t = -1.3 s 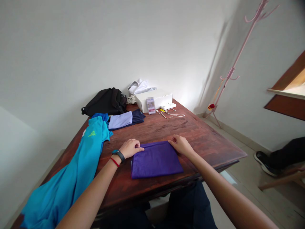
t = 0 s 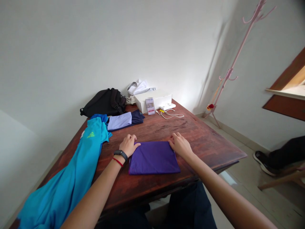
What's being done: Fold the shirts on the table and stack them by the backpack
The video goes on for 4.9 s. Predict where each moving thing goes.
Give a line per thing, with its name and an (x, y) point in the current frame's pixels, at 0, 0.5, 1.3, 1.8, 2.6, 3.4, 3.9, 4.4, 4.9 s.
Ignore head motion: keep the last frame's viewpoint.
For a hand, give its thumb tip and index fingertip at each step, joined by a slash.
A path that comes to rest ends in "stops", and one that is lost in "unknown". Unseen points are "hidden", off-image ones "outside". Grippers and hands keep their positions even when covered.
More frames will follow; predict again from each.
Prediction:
purple shirt: (153, 158) (153, 158) (153, 158) (154, 160) (152, 160) (138, 152) (135, 151) (119, 124) (120, 122)
left hand: (139, 143)/(137, 140) (155, 156)/(155, 145) (149, 153)/(147, 142) (142, 145)/(140, 138) (128, 138)/(129, 131) (130, 142)/(135, 141) (127, 137)/(130, 134) (108, 117)/(109, 119) (111, 120)/(108, 117)
right hand: (170, 140)/(170, 140) (155, 158)/(152, 146) (159, 154)/(160, 142) (153, 147)/(153, 142) (143, 154)/(143, 152) (134, 141)/(132, 138) (151, 148)/(150, 147) (132, 114)/(134, 114) (129, 118)/(129, 112)

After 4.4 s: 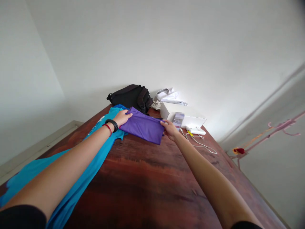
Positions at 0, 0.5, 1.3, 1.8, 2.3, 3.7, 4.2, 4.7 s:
left hand: (134, 113)/(134, 115) (132, 116)/(130, 111) (131, 115)/(130, 112) (143, 122)/(143, 118) unknown
right hand: (159, 121)/(159, 121) (150, 121)/(152, 116) (155, 122)/(154, 119) (145, 120)/(146, 117) (142, 122)/(144, 117) unknown

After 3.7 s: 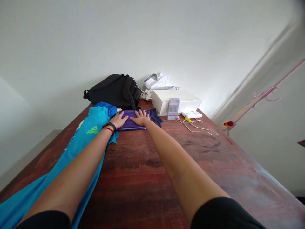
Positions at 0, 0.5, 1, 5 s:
turquoise shirt with green logo: (71, 155) (71, 155) (71, 155) outside
left hand: (128, 116)/(123, 111) (128, 116)/(123, 112) (127, 115)/(123, 112) (223, 198)/(223, 197)

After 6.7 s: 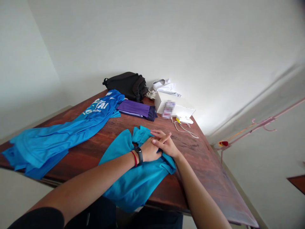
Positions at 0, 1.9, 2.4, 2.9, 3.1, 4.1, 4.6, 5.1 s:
right hand: (153, 142)/(150, 133) (157, 136)/(158, 140) (158, 135)/(160, 142) (161, 132)/(159, 133) (167, 130)/(163, 127) (163, 134)/(164, 144) (164, 134)/(166, 144) (168, 131)/(160, 136)

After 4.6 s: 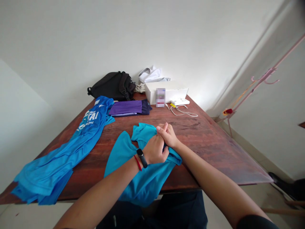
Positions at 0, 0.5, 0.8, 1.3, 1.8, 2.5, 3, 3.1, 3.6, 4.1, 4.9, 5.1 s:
left hand: (167, 147)/(168, 124) (167, 142)/(168, 124) (164, 132)/(161, 124) (167, 138)/(165, 133) (168, 142)/(166, 139) (164, 132)/(165, 134) (160, 126)/(162, 129) (160, 126)/(161, 128) (162, 129)/(162, 129) (161, 127)/(163, 128) (160, 128)/(163, 129) (160, 130)/(162, 130)
right hand: (157, 127)/(163, 135) (160, 122)/(155, 129) (176, 113)/(165, 114) (174, 114)/(155, 121) (179, 117)/(154, 125) (171, 117)/(151, 122) (168, 116)/(151, 121) (169, 115)/(152, 120) (172, 113)/(155, 117) (172, 113)/(153, 118) (170, 113)/(149, 120) (168, 115)/(148, 121)

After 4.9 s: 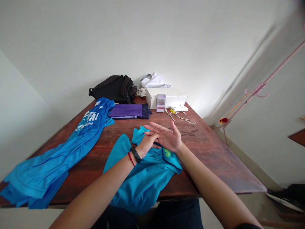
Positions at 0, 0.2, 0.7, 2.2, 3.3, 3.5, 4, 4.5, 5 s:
turquoise shirt with green logo: (141, 172) (141, 172) (141, 170) (140, 163) (140, 167) stops
left hand: (160, 133)/(163, 133) (160, 134)/(162, 135) (145, 124)/(144, 125) (118, 110)/(116, 111) (120, 111)/(119, 113) (122, 111)/(120, 113) (124, 112)/(122, 113) stops
right hand: (171, 119)/(151, 124) (169, 120)/(150, 125) (155, 127)/(150, 127) (177, 117)/(178, 119) (161, 126)/(161, 128) (160, 128)/(160, 130) (159, 129)/(159, 131) stops

